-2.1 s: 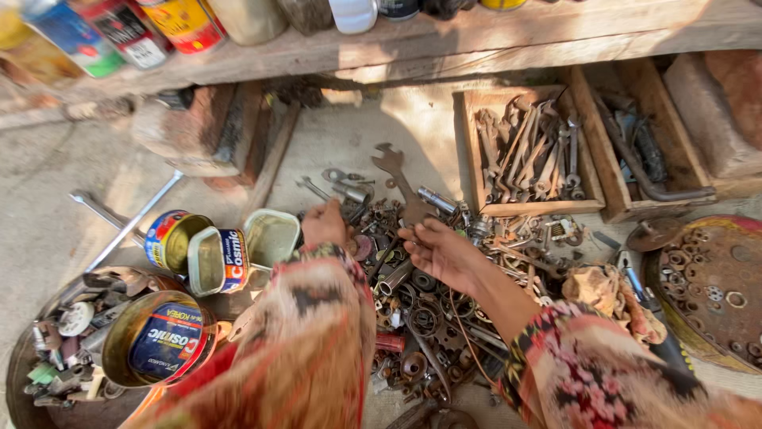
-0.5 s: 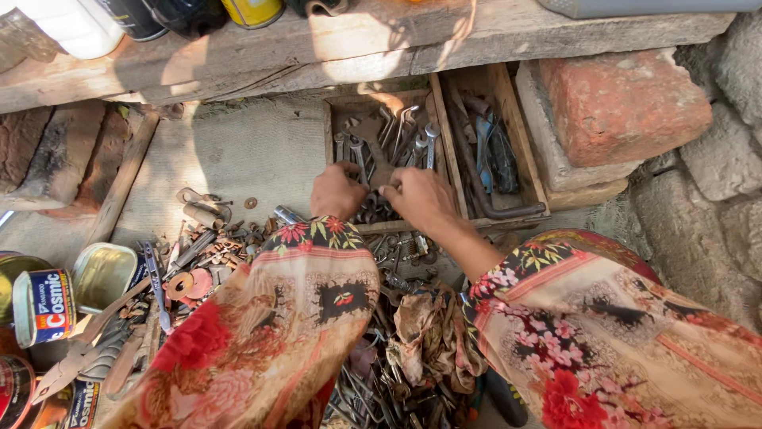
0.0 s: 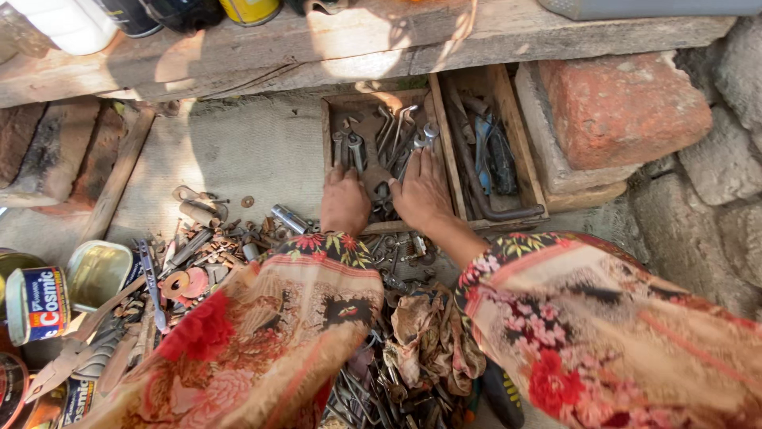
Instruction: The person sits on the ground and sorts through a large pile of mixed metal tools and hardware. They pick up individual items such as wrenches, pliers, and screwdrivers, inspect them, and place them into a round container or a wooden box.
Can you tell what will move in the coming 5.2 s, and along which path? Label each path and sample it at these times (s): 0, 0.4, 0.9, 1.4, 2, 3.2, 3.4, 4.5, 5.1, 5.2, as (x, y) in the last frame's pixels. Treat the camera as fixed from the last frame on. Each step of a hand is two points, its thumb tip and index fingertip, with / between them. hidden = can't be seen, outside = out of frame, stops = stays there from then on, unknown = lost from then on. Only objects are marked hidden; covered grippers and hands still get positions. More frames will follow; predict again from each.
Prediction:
shiny chrome wrench: (429, 143) (417, 150) (423, 168) (418, 171) (419, 167) (440, 171) stops
long rusty wrench: hidden hidden hidden hidden hidden hidden (117, 351) (177, 313) (245, 311) (238, 324)
flat blue metal tool: (151, 284) (151, 284) (151, 284) (151, 284) (151, 284) (151, 284) (151, 284) (190, 224) (199, 211) (199, 211)
left hand: (358, 181)/(350, 166) (362, 184)/(354, 166) (394, 231)/(389, 197) (386, 239)/(400, 204) (385, 245)/(401, 208) (151, 336)/(133, 327) (167, 330)/(145, 327) (181, 333)/(192, 325) (173, 350)/(183, 355) (172, 346)/(180, 352)
right hand: (391, 179)/(420, 148) (386, 188)/(401, 154) (433, 209)/(432, 191) (430, 196)/(438, 177) (431, 205)/(430, 181) (148, 366)/(147, 355) (156, 372)/(156, 348) (203, 301)/(182, 323) (258, 312)/(250, 318) (255, 317)/(246, 326)

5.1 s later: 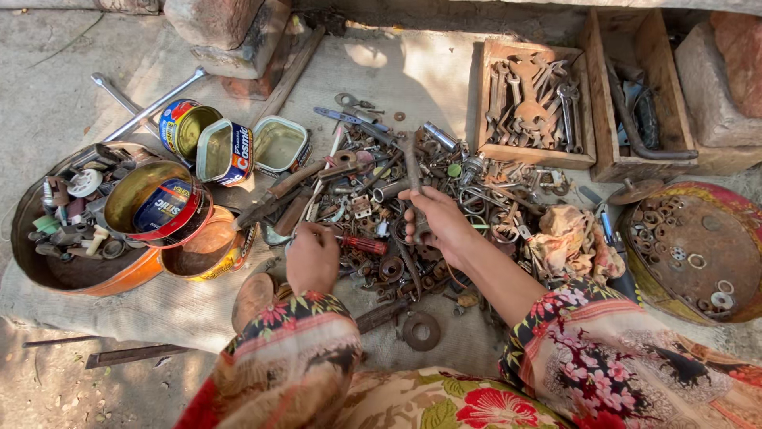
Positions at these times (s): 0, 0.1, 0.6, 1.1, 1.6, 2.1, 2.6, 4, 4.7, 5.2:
long rusty wrench: (414, 185) (407, 194) (403, 201) (435, 197) (547, 168) (564, 89) (544, 87) (559, 85) stops
red-handled screwdriver: (360, 243) (360, 243) (358, 246) (390, 230) (471, 207) (503, 191) (486, 190) hidden hidden (502, 176)
left hand: (326, 220)/(324, 231) (319, 220)/(315, 232) (316, 217)/(310, 228) (352, 168)/(358, 182) (427, 185)/(433, 180) (486, 163)/(488, 162) (464, 168)/(448, 168) (571, 137)/(548, 130) (498, 172)/(482, 163) (478, 204)/(467, 186)
right hand: (415, 194)/(401, 201) (410, 198)/(396, 208) (406, 209)/(396, 218) (436, 203)/(420, 214) (542, 178)/(538, 194) (550, 121)/(563, 106) (518, 153)/(531, 122) (616, 184)/(597, 194) (641, 113)/(625, 111) (535, 201)/(530, 195)

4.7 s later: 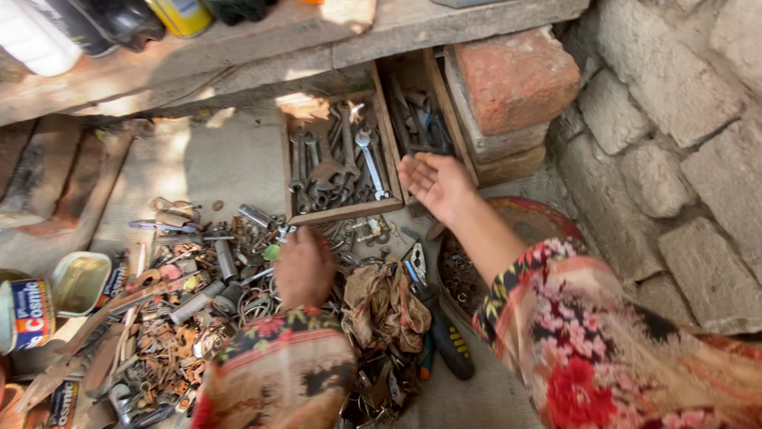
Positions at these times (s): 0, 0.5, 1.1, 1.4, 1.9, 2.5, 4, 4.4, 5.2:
slim silver wrench: hidden hidden (345, 265) (379, 200) (364, 141) hidden hidden hidden hidden
small dark wrench: hidden hidden hidden (300, 255) (314, 151) hidden hidden hidden hidden
left hand: (325, 245)/(308, 239) (312, 284)/(298, 269) (309, 297)/(302, 304) (296, 267)/(298, 272) (336, 161)/(330, 160) (286, 277)/(284, 270) (238, 364)/(225, 363) (317, 344)/(331, 353) (279, 328)/(259, 339)
right hand: (426, 155)/(417, 155) (353, 272)/(352, 264) (371, 268)/(376, 270) (400, 235)/(392, 232) (375, 163)/(374, 147) (333, 265)/(325, 264) (293, 380)/(295, 360) (325, 375)/(326, 344) (341, 320)/(336, 314)

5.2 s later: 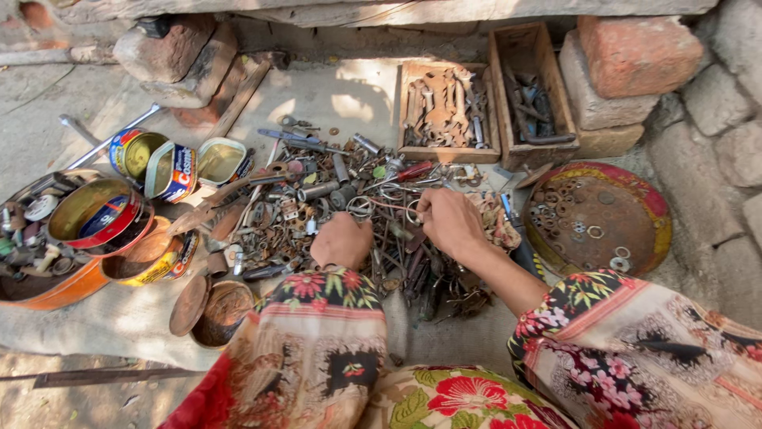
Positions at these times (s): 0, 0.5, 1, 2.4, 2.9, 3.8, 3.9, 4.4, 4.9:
thin red wire: hidden hidden (464, 164) (499, 113) (496, 101) (522, 99) stops
crumpled dirty rag: (494, 222) (494, 222) (494, 222) (494, 222) (494, 222) (494, 222) (494, 222) (462, 197) (563, 238)
left hand: (369, 222)/(346, 230) (405, 136)/(393, 131) (456, 156)/(446, 159) (482, 150)/(470, 127) (470, 171)/(454, 149) (485, 164)/(477, 142) (467, 180)/(458, 163) (453, 188)/(439, 181) (563, 253)/(570, 251)
right hand: (430, 217)/(426, 212) (418, 194)/(419, 191) (447, 199)/(439, 193) (510, 131)/(508, 141) (517, 119)/(514, 120) (521, 137)/(508, 147) (502, 170)/(497, 174) (465, 193)/(462, 176) (588, 232)/(568, 224)

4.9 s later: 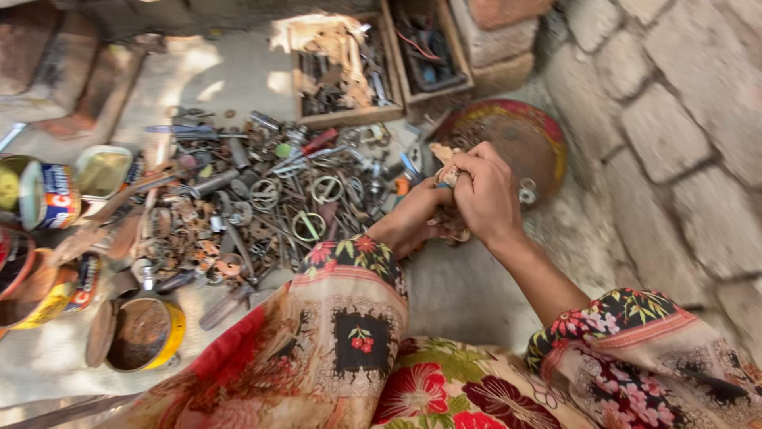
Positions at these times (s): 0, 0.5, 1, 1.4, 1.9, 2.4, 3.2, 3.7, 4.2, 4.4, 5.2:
crumpled dirty rag: (449, 185) (465, 250) stops
blue-handled cutting pliers: hidden hidden (400, 169) (396, 165) (368, 117) (345, 145) (395, 31) (393, 30) (394, 31) (395, 31) hidden
left hand: (452, 200)/(460, 196) (379, 210)/(382, 203) (345, 206)/(350, 198) (318, 198)/(320, 192) (326, 158)/(336, 170) (348, 162)/(356, 169) (380, 98)/(376, 93) (400, 77)/(391, 52) (399, 79)/(395, 53) (399, 75)/(395, 52) (308, 157)/(300, 142)
right hand: (465, 175)/(448, 170) (468, 229)/(453, 214) (396, 197)/(391, 202) (358, 179)/(358, 185) (360, 167)/(369, 177) (350, 171)/(360, 169) (402, 84)/(410, 86) (400, 49)/(411, 49) (405, 56)/(406, 57) (404, 51)/(405, 52) (343, 137)/(338, 135)

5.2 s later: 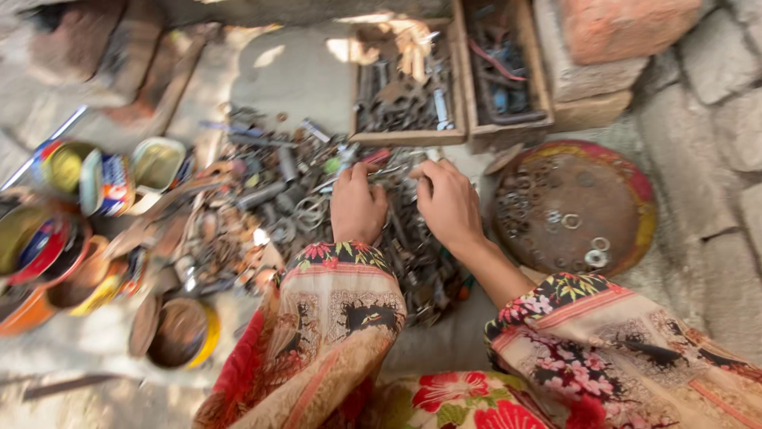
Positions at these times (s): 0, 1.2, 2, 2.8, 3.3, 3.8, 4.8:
thin steel wrench: hidden (347, 178) (438, 69) stops
left hand: (379, 186)/(373, 168) (339, 191)/(328, 187) (401, 160)/(400, 158) (364, 206)/(365, 203) (369, 226)/(367, 221) (372, 229)/(367, 223) (348, 263)/(310, 264)
right hand: (422, 178)/(417, 173) (376, 173)/(368, 172) (441, 120)/(446, 109) (410, 202)/(398, 195) (428, 203)/(417, 196) (465, 162)/(465, 155) (469, 271)/(475, 266)

